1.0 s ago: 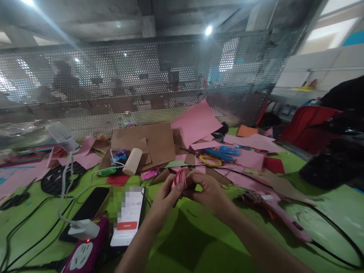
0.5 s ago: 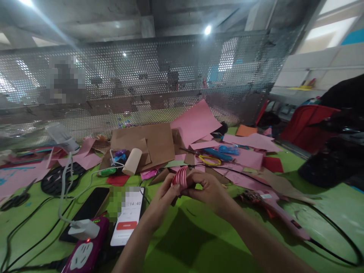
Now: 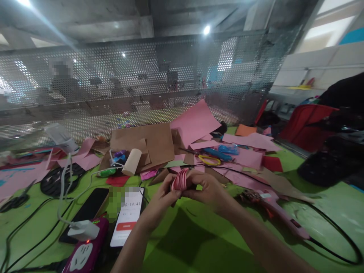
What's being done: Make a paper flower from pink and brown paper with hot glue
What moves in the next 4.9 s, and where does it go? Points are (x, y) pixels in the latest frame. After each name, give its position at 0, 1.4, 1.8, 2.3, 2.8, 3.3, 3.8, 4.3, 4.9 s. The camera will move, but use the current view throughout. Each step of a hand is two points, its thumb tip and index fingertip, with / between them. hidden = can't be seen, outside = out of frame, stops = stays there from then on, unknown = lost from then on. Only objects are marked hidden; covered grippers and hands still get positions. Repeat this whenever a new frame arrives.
left hand: (183, 190)/(185, 180) (182, 186)/(184, 183) (184, 184)/(187, 184) (182, 182)/(185, 187) (183, 183)/(185, 185) (183, 182)/(188, 184) (182, 180)/(187, 184) (184, 181)/(188, 180) (182, 183)/(183, 181)
right hand: (178, 192)/(178, 192) (179, 195)/(181, 197) (182, 194)/(184, 198) (179, 197)/(175, 202) (179, 199)/(178, 200) (182, 193)/(181, 198) (180, 195)/(180, 199) (180, 195)/(182, 199) (181, 195)/(175, 197)

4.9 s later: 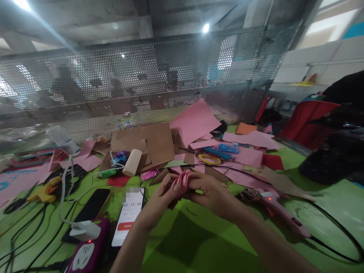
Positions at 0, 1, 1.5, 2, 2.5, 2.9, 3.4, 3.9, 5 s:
left hand: (181, 183)/(182, 181) (171, 175)/(179, 177) (178, 182)/(181, 175) (181, 185)/(180, 175) (179, 181)/(179, 169) (177, 182)/(179, 170) (178, 182)/(180, 170) (179, 183)/(180, 171) (179, 185)/(180, 174)

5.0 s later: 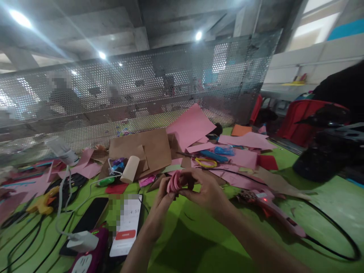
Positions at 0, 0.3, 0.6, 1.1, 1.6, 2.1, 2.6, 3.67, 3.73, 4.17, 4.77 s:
pink layered paper petals: (174, 182) (175, 183) (173, 181) (179, 183) (179, 185) (179, 188) (180, 189) (175, 182) (175, 182) (177, 184) (178, 185)
left hand: (175, 190)/(176, 179) (176, 191)/(178, 178) (175, 188)/(176, 177) (178, 189)/(178, 181) (177, 192)/(179, 183) (177, 194)/(180, 184) (182, 196)/(183, 186) (177, 189)/(178, 178) (177, 189)/(178, 179) (174, 185)/(180, 180) (174, 187)/(180, 179)
right hand: (180, 189)/(178, 178) (181, 188)/(181, 184) (180, 188)/(178, 182) (180, 182)/(180, 180) (180, 183)/(176, 181) (181, 184)/(178, 185) (182, 185)/(177, 184) (178, 191)/(177, 195) (179, 192)/(177, 195) (182, 193)/(175, 197) (184, 192)/(180, 197)

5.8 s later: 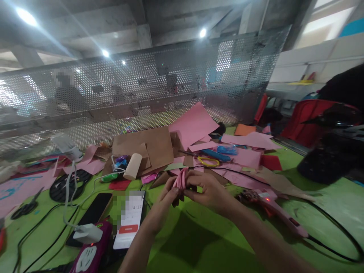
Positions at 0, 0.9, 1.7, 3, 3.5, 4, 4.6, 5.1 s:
left hand: (179, 185)/(183, 177) (179, 188)/(182, 180) (184, 189)/(187, 181) (183, 192)/(187, 181) (184, 190)/(187, 178) (186, 201)/(190, 182) stops

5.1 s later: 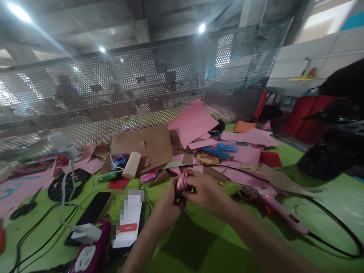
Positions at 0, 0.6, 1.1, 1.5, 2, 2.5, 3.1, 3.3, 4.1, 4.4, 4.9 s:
left hand: (184, 199)/(188, 180) (184, 198)/(188, 183) (183, 187)/(183, 177) (177, 181)/(181, 178) (177, 186)/(180, 175) (176, 187)/(181, 176) (178, 187)/(182, 179) (176, 187)/(183, 178) (175, 188)/(182, 186) (176, 191)/(183, 186) (179, 187)/(182, 173)
right hand: (183, 191)/(182, 194) (183, 193)/(177, 196) (179, 192)/(180, 196) (181, 190)/(176, 194) (178, 191)/(174, 184) (181, 189)/(180, 192) (183, 190)/(181, 194) (185, 191)/(182, 194) (186, 193)/(181, 196) (186, 193)/(181, 197) (184, 180)/(186, 174)

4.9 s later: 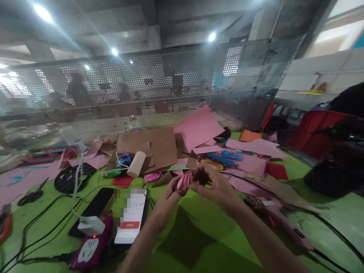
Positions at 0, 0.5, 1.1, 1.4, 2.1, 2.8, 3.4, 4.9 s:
pink layered paper petals: (185, 181) (199, 178) (186, 204) stops
rolled brown paper flower center: hidden (172, 182) (178, 186) (178, 188) (185, 192) (178, 186) (187, 193) (174, 185)
left hand: (184, 190)/(188, 177) (180, 192)/(180, 176) (187, 196)/(185, 179) (187, 200)/(185, 182) (188, 204)/(191, 191) (186, 194)/(184, 182) (189, 203)/(192, 192) (185, 192)/(180, 178)
right hand: (190, 184)/(192, 178) (206, 168)/(204, 168) (186, 192)/(178, 179) (184, 196)/(177, 187) (190, 193)/(187, 195) (188, 190)/(182, 187) (189, 192)/(191, 196) (287, 226)/(297, 229)

